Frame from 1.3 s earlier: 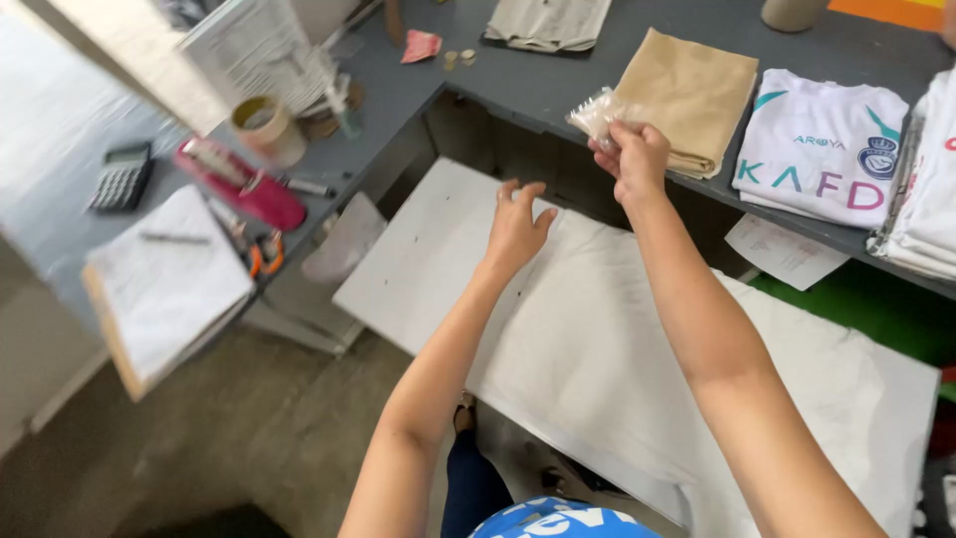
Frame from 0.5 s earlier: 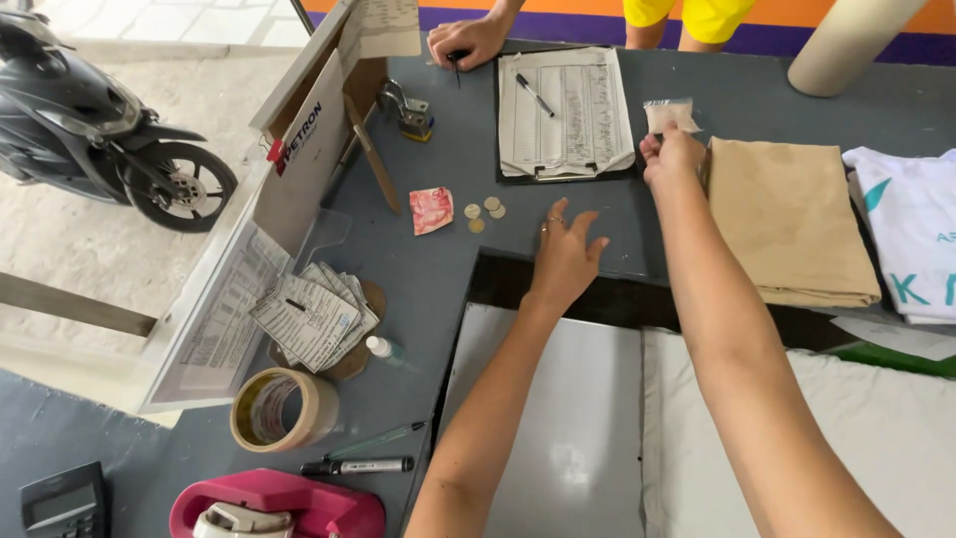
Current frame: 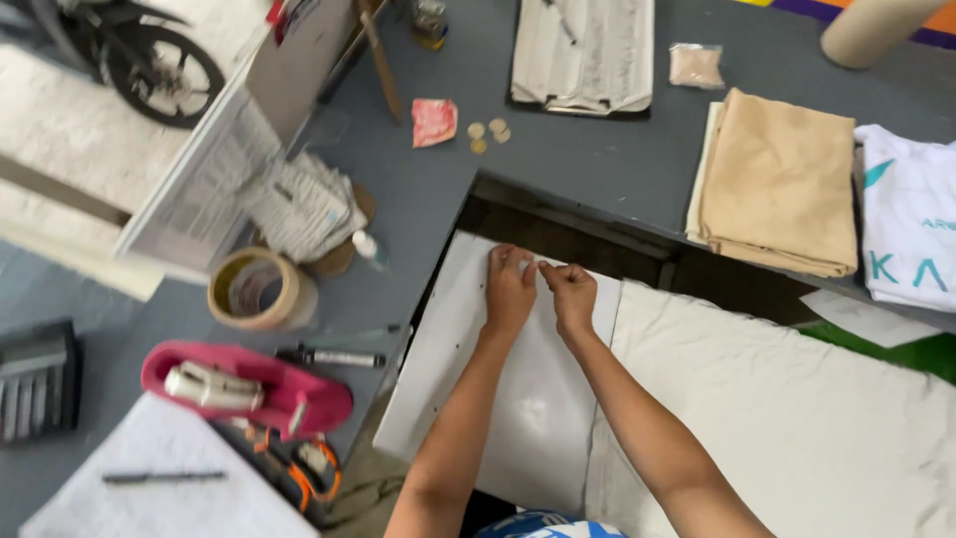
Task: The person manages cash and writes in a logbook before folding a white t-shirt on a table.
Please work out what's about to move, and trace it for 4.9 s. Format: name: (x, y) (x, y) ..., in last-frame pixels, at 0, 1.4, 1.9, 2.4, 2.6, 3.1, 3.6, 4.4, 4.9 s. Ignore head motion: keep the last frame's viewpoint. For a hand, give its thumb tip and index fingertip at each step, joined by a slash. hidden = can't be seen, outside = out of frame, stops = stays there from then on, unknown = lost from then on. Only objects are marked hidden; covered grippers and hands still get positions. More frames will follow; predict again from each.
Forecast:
folded red 50 banknote: (433, 121) (465, 260) (483, 251) (469, 253) (467, 258) (464, 284) (467, 286) (511, 306) (509, 314)
pair of silver coins: (500, 130) (500, 130) (503, 174) (505, 217) (511, 240) (512, 321) (525, 322) stops
left hand: (535, 262)/(529, 255) (462, 260)/(470, 251) (479, 246)/(490, 239) (466, 247)/(477, 246) (463, 255)/(475, 249) (461, 280)/(471, 278) (463, 281)/(473, 274) (505, 306)/(507, 285) (506, 307)/(495, 282)
right hand: (552, 269)/(554, 284) (513, 136)/(492, 114) (488, 203)/(477, 173) (505, 210)/(495, 200) (519, 230)/(498, 227) (498, 313)/(503, 307) (445, 204)/(442, 148) (533, 317)/(510, 303) (517, 330)/(509, 307)

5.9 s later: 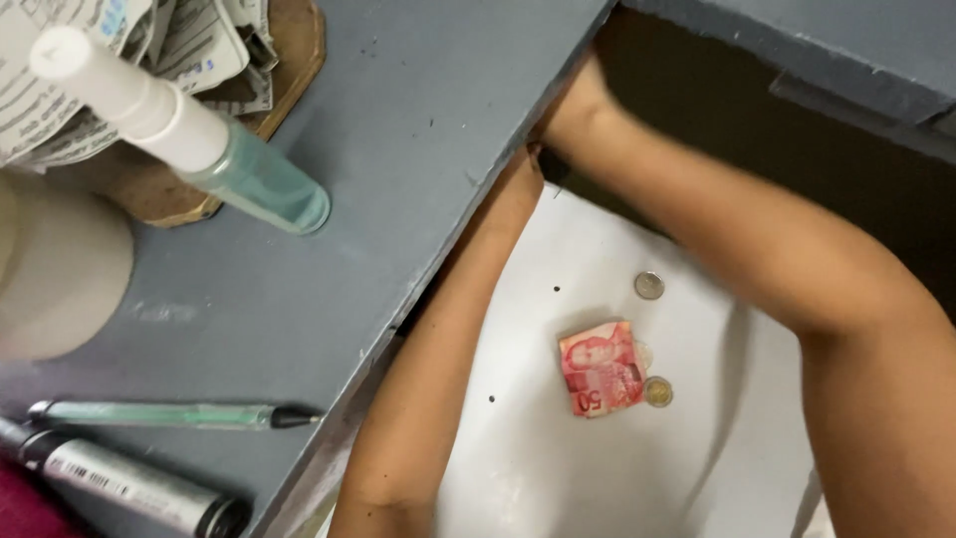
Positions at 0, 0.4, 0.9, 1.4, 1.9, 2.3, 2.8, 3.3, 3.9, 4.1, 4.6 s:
red oval container: hidden hidden hidden hidden (582, 420) (565, 508) (584, 534) (561, 532) (562, 488) (544, 510) (544, 510)
red oval lid with printed label: hidden hidden hidden hidden (577, 383) (562, 448) (587, 471) (569, 495) (768, 518) (770, 467) (722, 462)
bundle of purple and orange banknotes: hidden hidden hidden hidden hidden hidden hidden hidden (555, 507) (568, 514) (572, 497)
left hand: (539, 153)/(519, 120) (527, 151)/(515, 118) (559, 155)/(566, 116) (582, 135)/(556, 107) (483, 450)/(480, 407) (506, 521)/(477, 469) (508, 467)/(523, 438) (494, 426)/(498, 446) (504, 434)/(475, 429) outside/(604, 524) outside/(615, 527)

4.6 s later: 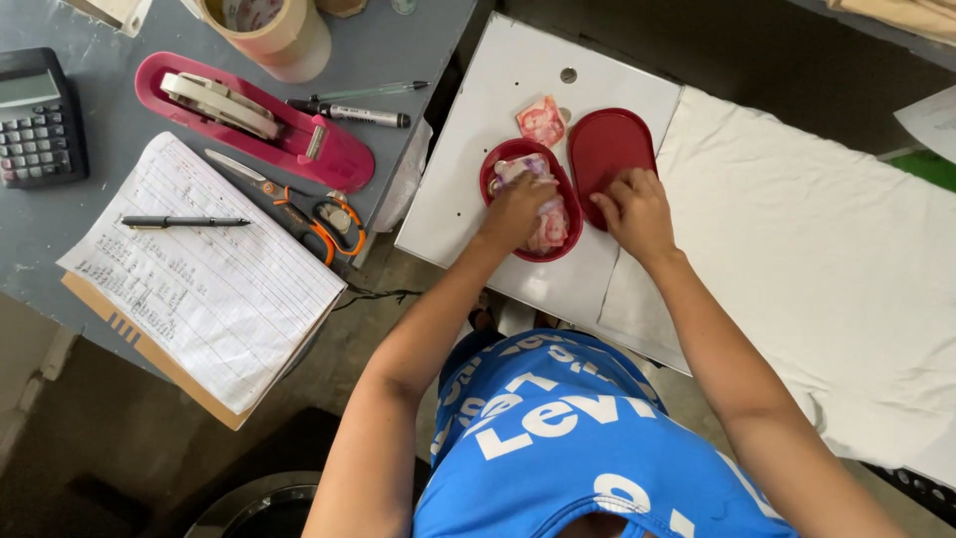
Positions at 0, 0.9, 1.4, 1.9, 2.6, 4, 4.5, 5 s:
folded red 50 banknote: (541, 121) (541, 121) (541, 121) (541, 121) (541, 121) (529, 133) (532, 169) (529, 177)
bundle of purple and orange banknotes: (535, 202) (513, 176) (517, 180) (510, 187) (529, 206) stops
left hand: (544, 214)/(556, 191) (512, 187)/(517, 152) (531, 180)/(523, 159) (532, 216)/(542, 175) (680, 61)/(675, 12) (509, 115)/(518, 108) (529, 170)/(524, 155) (525, 192)/(521, 189)
right hand: (596, 198)/(608, 194) (508, 225)/(508, 214) (506, 231)/(505, 219) (538, 234)/(543, 228) outside (557, 122)/(563, 110) (552, 136)/(553, 120) (545, 129)/(546, 121)

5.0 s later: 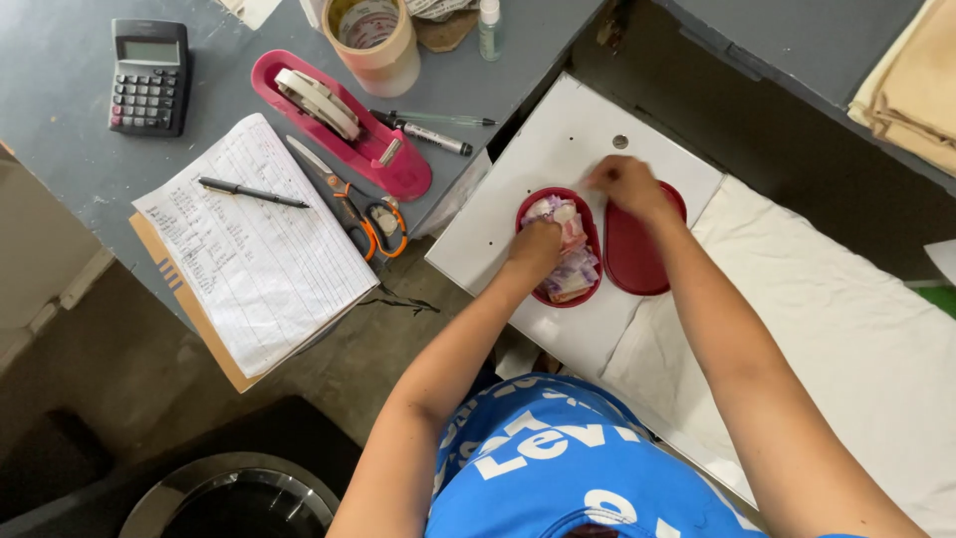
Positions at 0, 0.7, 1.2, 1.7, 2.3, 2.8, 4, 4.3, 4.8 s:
silver coin: (620, 142) (620, 142) (618, 150) (565, 198) hidden hidden hidden hidden hidden
red oval container: (559, 248) (559, 248) (559, 248) (559, 236) (555, 231) (553, 229) (573, 225) (574, 204) (591, 134)
red oval lid with printed label: (639, 242) (639, 242) (639, 242) (639, 242) (637, 184) (552, 226) (573, 220) (573, 201) (590, 129)
left hand: (562, 239)/(558, 236) (591, 220)/(580, 211) (577, 199)/(571, 193) (532, 215)/(539, 208) (525, 217)/(515, 176) (490, 241)/(499, 244) (529, 231)/(512, 229) (529, 197)/(520, 188) (548, 102)/(524, 96)
right hand: (593, 185)/(596, 178) (604, 198)/(616, 193) (615, 162)/(625, 148) (574, 194)/(583, 187) (659, 161)/(661, 152) (517, 284)/(513, 264) (597, 190)/(613, 184) (621, 190)/(617, 189) (634, 133)/(619, 140)

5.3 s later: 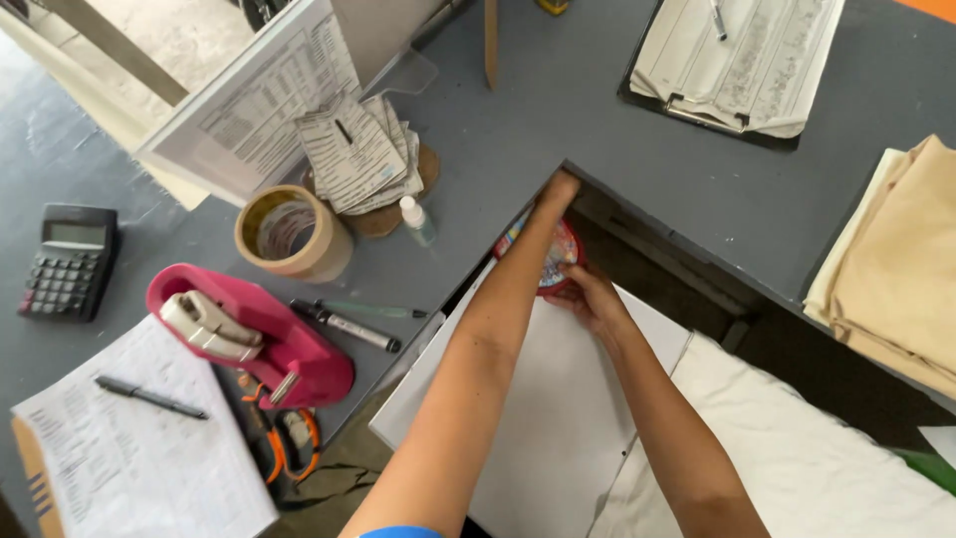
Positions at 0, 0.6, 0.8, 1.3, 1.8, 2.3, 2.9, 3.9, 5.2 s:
red oval container: (547, 256) (575, 173) hidden hidden hidden hidden hidden hidden hidden
clipboard with log sheets: (735, 63) (735, 63) (735, 63) (735, 63) (735, 63) (735, 63) (735, 63) (727, 75) (688, 157)
clear ballpoint pen with black grip: (717, 19) (717, 19) (717, 19) (717, 19) (717, 19) (717, 19) (717, 19) outside (953, 175)
left hand: (582, 170)/(572, 147) (538, 230)/(541, 201) (529, 221)/(531, 198) (533, 220)/(526, 201) (539, 231)/(541, 214) (608, 258)/(613, 238) (556, 247)/(559, 219) (732, 154)/(721, 135) (673, 65)/(681, 50)
right hand: (565, 259)/(558, 249) (583, 167)/(574, 164) (581, 166)/(572, 164) (594, 177)/(586, 176) (608, 177)/(601, 177) (662, 254)/(698, 237) (549, 224)/(576, 198) (714, 38)/(723, 39) (809, 272)/(819, 226)

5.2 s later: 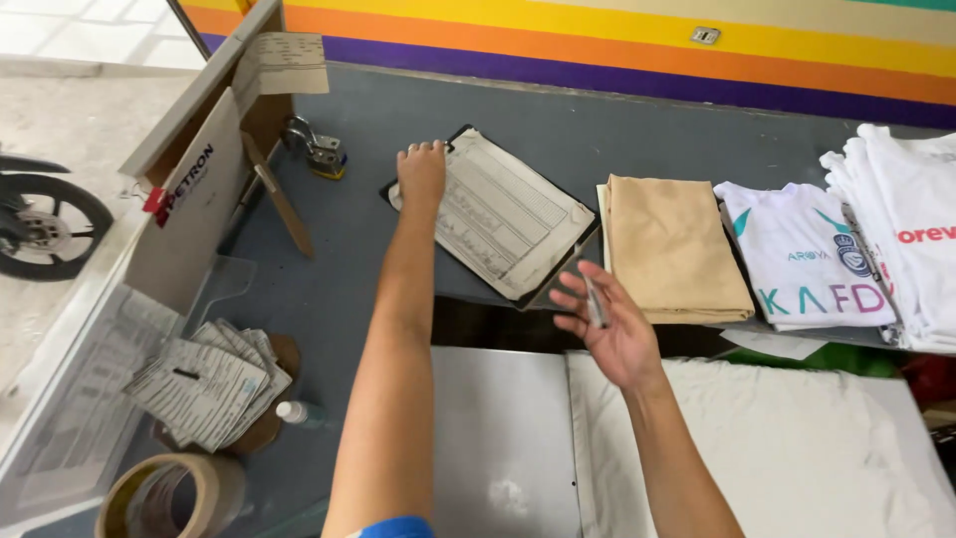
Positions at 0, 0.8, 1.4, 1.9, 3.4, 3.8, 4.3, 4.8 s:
clipboard with log sheets: (490, 215) (497, 243) (438, 266) (432, 248) stops
clear ballpoint pen with black grip: (592, 296) (585, 319) (499, 297) (489, 296) (501, 291) (476, 282) stops
left hand: (436, 162)/(436, 149) (507, 325)/(523, 313) (445, 359)/(447, 330) (450, 350)/(453, 315) (450, 343)/(457, 316) (452, 345)/(457, 319) (449, 346)/(451, 316) (448, 345)/(449, 316)
right hand: (595, 304)/(584, 266) (627, 310)/(578, 279) (455, 281)/(464, 281) (456, 277)/(458, 276) (456, 266)/(474, 268) (434, 273)/(459, 277) (448, 268)/(471, 286) (445, 270)/(469, 287)

